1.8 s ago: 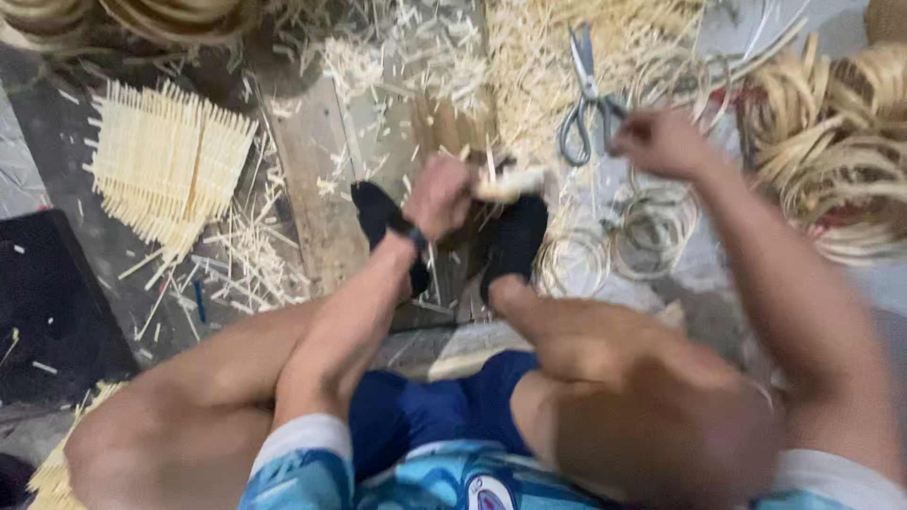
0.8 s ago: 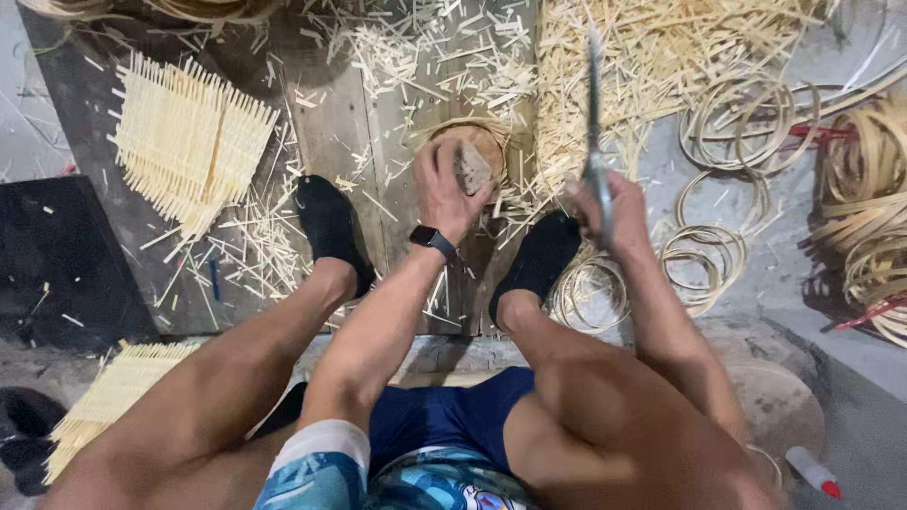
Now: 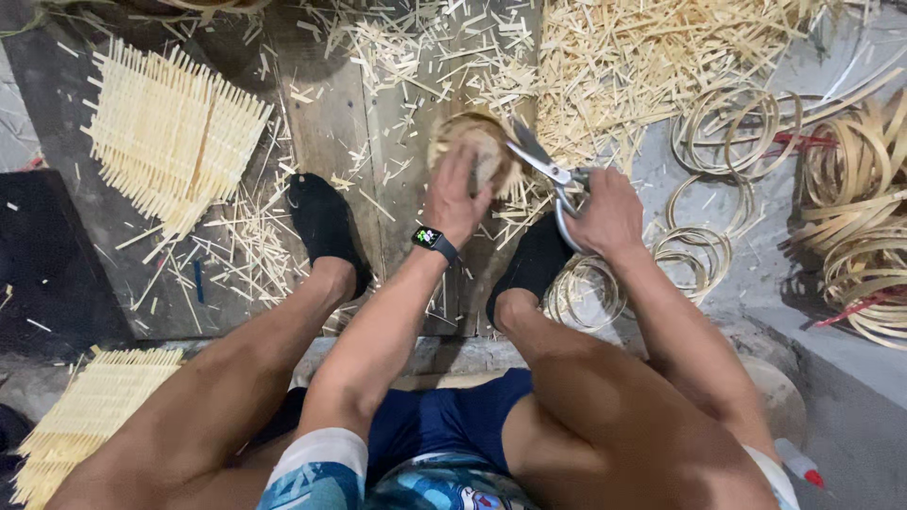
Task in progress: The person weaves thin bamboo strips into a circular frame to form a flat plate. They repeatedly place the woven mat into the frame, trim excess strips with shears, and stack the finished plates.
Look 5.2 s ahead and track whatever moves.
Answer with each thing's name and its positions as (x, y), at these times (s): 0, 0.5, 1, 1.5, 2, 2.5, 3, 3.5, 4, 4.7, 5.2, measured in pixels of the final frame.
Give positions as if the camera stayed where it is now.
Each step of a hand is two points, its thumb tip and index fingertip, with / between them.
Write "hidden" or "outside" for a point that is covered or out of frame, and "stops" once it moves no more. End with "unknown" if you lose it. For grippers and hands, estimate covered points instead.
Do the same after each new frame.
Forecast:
metal shears: (558, 176) (560, 150) (551, 147) (546, 143) (555, 149) (544, 150) (538, 150) (538, 144) (543, 145) (608, 111) (546, 150)
left hand: (488, 189)/(473, 145) (484, 193)/(487, 148) (465, 183)/(499, 147) (487, 194)/(482, 135) (485, 199)/(476, 142) (480, 198)/(494, 155) (498, 193)/(471, 143) (485, 199)/(487, 141) (482, 195)/(480, 139) (462, 205)/(497, 148) (510, 179)/(464, 126)
right hand: (560, 199)/(584, 178) (573, 175)/(597, 156) (569, 176)/(595, 149) (573, 171)/(593, 152) (568, 164)/(589, 145) (567, 167)/(583, 148) (574, 170)/(585, 150) (582, 161)/(588, 146) (582, 155)/(588, 143) (594, 138)/(613, 139) (555, 184)/(585, 158)

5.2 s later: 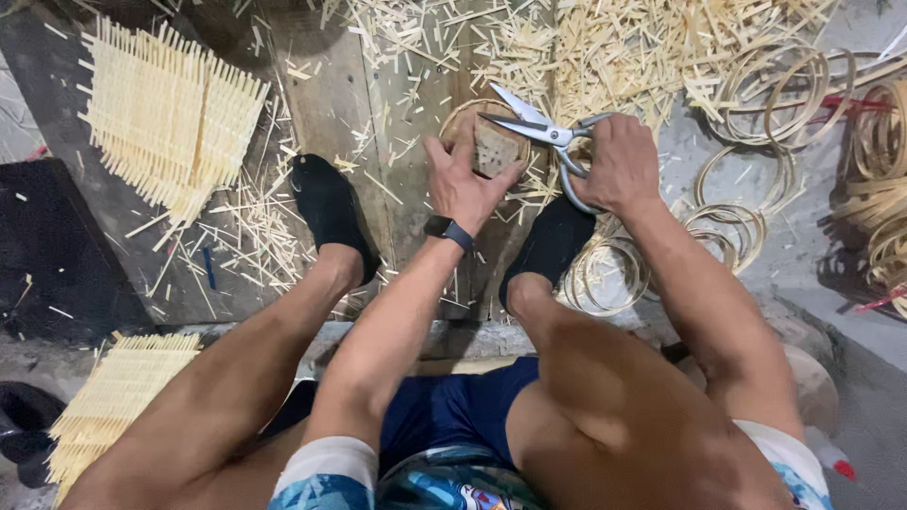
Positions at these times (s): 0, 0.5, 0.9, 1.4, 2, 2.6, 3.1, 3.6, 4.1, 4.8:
metal shears: (558, 136) (606, 107) (655, 92) stops
round wooden mold with handle: (489, 144) (496, 148) (499, 172) (490, 154) (491, 160) (504, 180) (535, 188) (488, 176) (453, 165) (453, 165)
round woven bamboo plate: (485, 142) (494, 144) (500, 150) (488, 164) (485, 155) (501, 151) (436, 128) hidden hidden hidden
woven bamboo mat: (173, 115) (173, 115) (173, 115) (173, 115) (173, 115) (173, 115) (173, 115) (173, 115) (150, 113) (313, 87)
left hand: (520, 166)/(469, 109) (507, 154)/(468, 117) (489, 134)/(490, 115) (448, 144)/(459, 137) (452, 170)/(452, 155) (496, 153)/(496, 138) (408, 47)/(414, 73) (469, 142)/(475, 144) (226, 132)/(150, 106) (345, 176)/(341, 158)
right hand: (569, 168)/(601, 139) (610, 138)/(636, 119) (538, 164)/(544, 145) (525, 169)/(524, 173) (529, 165)/(525, 178) (487, 190)/(518, 158) (562, 198)/(544, 152) (552, 152)/(521, 145) (516, 174)/(509, 177) (558, 138)/(520, 147)

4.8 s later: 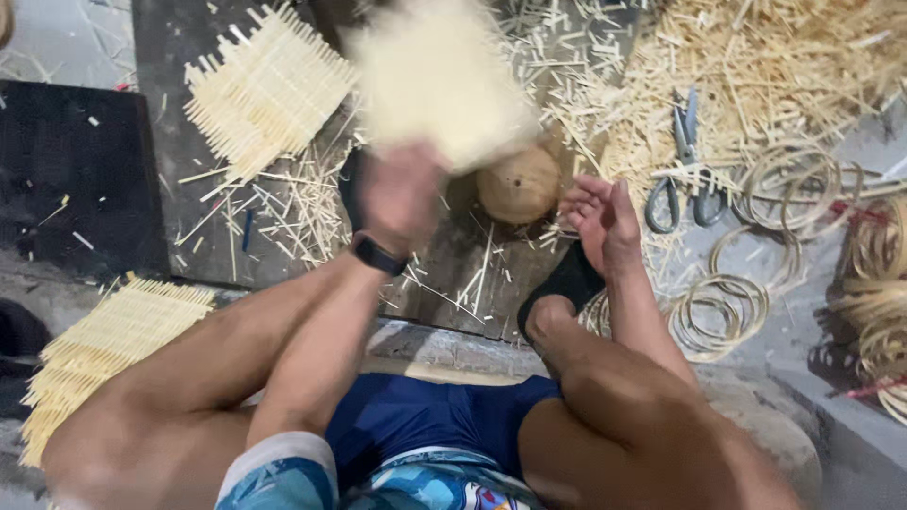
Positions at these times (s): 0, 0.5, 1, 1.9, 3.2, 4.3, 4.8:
woven bamboo mat: (439, 82) (535, 185) stops
bamboo ring frame: hidden hidden hidden (637, 248) (562, 273) (554, 199) (539, 193)
left hand: (424, 169)/(426, 153) (484, 180)/(475, 161) (447, 152)/(432, 133) (605, 164)/(607, 188) (548, 125)/(537, 201) (534, 138)/(518, 161) (501, 174)/(498, 162)
right hand: (617, 185)/(581, 186) (564, 195)/(571, 184) (768, 202)/(793, 200) (720, 213)/(695, 228) (559, 210)/(560, 206) (623, 159)/(629, 198) (581, 192)/(589, 184)

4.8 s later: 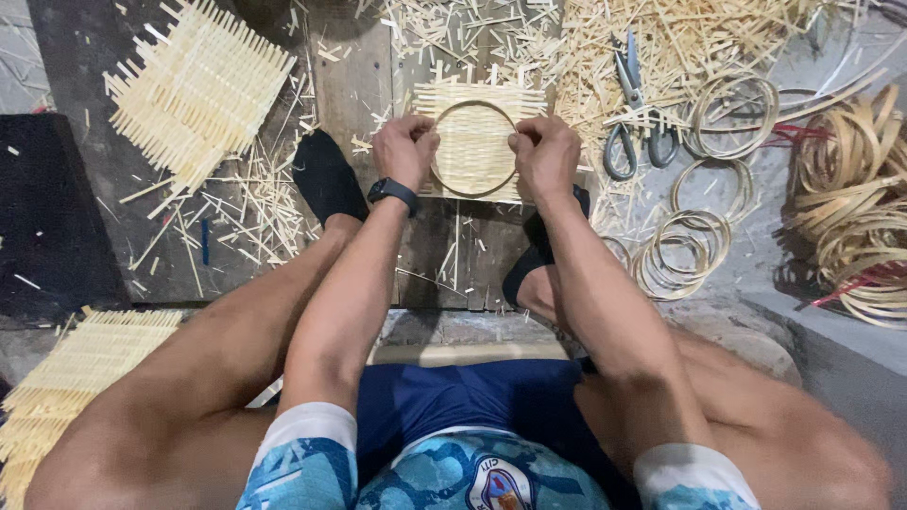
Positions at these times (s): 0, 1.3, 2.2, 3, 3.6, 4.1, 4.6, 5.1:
metal shears: (635, 108) (635, 108) (635, 108) (635, 108) (635, 108) (644, 132) (703, 59) (583, 146)
round wooden mold with handle: hidden hidden hidden hidden (504, 87) (496, 125) (493, 127) (520, 126)
woven bamboo mat: (478, 142) (484, 139) (484, 141) (471, 145) (519, 103) (504, 115) (501, 114) (522, 113)
bamboo ring frame: (475, 147) (483, 152) (485, 147) (471, 149) (512, 104) (495, 122) (491, 123) (515, 121)
pile of bamboo offcuts: (666, 42) (666, 42) (666, 42) (666, 42) (666, 42) (666, 42) (749, 8) (753, 11)
left hand: (433, 135)/(427, 123) (441, 140)/(436, 132) (482, 89)/(474, 95) (436, 118)/(432, 138) (478, 148)/(496, 126) (504, 159)/(483, 110) (491, 164)/(489, 105) (496, 150)/(527, 108)
right hand: (514, 137)/(520, 128) (524, 135)/(533, 130) (511, 114)/(517, 125) (456, 94)/(476, 103) (675, 151)/(685, 143) (646, 182)/(648, 166) (679, 92)/(689, 100) (589, 173)/(610, 149)

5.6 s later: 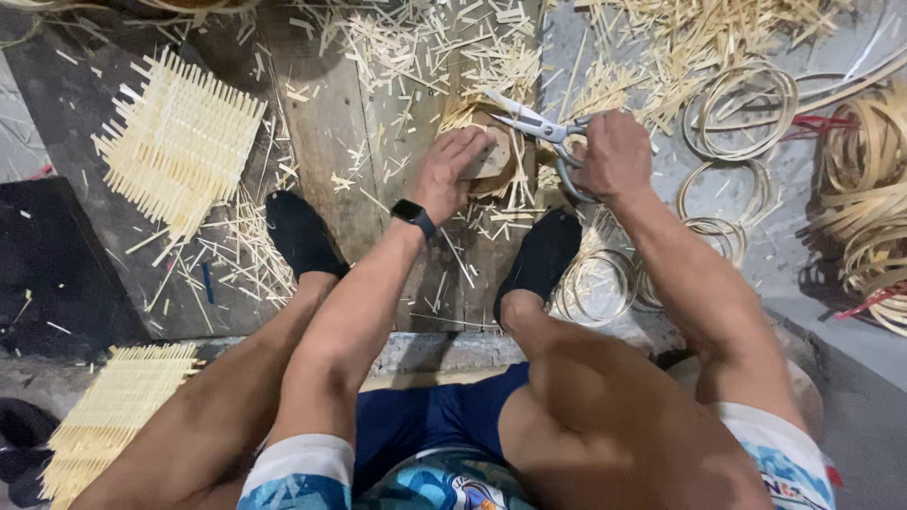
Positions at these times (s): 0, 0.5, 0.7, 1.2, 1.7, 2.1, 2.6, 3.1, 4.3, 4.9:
metal shears: (553, 133) (567, 128) (586, 129) (561, 140) (545, 139) (543, 140) (545, 135) (567, 136) (633, 96) (633, 96)
round wooden mold with handle: (483, 156) (487, 150) (482, 155) (480, 160) (488, 164) (485, 162) (486, 163) (478, 160) (483, 208) (483, 176)
woven bamboo mat: (479, 149) (485, 142) (477, 148) (477, 153) (483, 162) (483, 159) (482, 158) (477, 159) (485, 188) (482, 177)
bamboo ring frame: (479, 152) (487, 148) (477, 152) (477, 156) (483, 163) (483, 159) (482, 158) (477, 159) (485, 188) (482, 177)
left hand: (477, 177)/(490, 134) (488, 181)/(483, 134) (496, 180)/(465, 133) (496, 179)/(470, 132) (480, 185)/(488, 141) (508, 185)/(506, 148) (499, 191)/(481, 138) (484, 192)/(486, 144) (475, 158)/(474, 153) (460, 198)/(463, 194)
right hand: (585, 149)/(605, 134) (586, 146)/(607, 131) (595, 158)/(626, 129) (581, 155)/(602, 140) (578, 157)/(595, 136) (572, 161)/(595, 138) (581, 152)/(595, 134) (584, 140)/(597, 135) (506, 172)/(512, 171) (511, 191)/(514, 195)

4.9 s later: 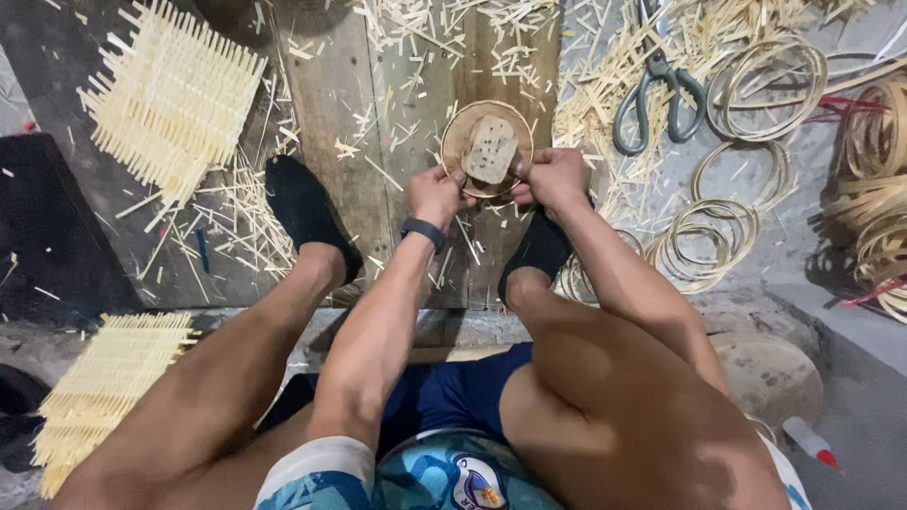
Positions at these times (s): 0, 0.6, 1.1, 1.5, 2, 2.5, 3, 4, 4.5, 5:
round wooden mold with handle: (488, 149) (496, 173) (500, 175) (505, 162) (460, 164) (458, 148) hidden hidden hidden hidden
woven bamboo mat: (486, 150) (493, 139) (451, 141) hidden hidden hidden hidden hidden hidden hidden
bamboo ring frame: (486, 150) (493, 139) (451, 141) hidden hidden hidden hidden hidden hidden hidden
woven bamboo mat: (173, 99) (173, 99) (173, 99) (173, 99) (173, 99) (156, 103) (459, 138) (451, 132) stops
bamboo ring frame: hidden hidden hidden hidden hidden hidden hidden (773, 60) (709, 160) (583, 326)
left hand: (463, 172)/(465, 167) (490, 140)/(484, 117) (426, 84)/(428, 100) outside (428, 136)/(418, 120) (219, 137)/(197, 114) (450, 211)/(463, 185) (375, 126)/(341, 106) (574, 212)/(584, 158) (557, 228)/(586, 212)
right hand: (516, 165)/(519, 170) (503, 160)/(489, 156) (520, 153)/(498, 158) (534, 153)/(509, 151) (489, 160)/(486, 143) (510, 166)/(504, 158) (515, 142)/(516, 130) (724, 89)/(749, 82) (731, 185)/(726, 176) (576, 270)/(578, 253)

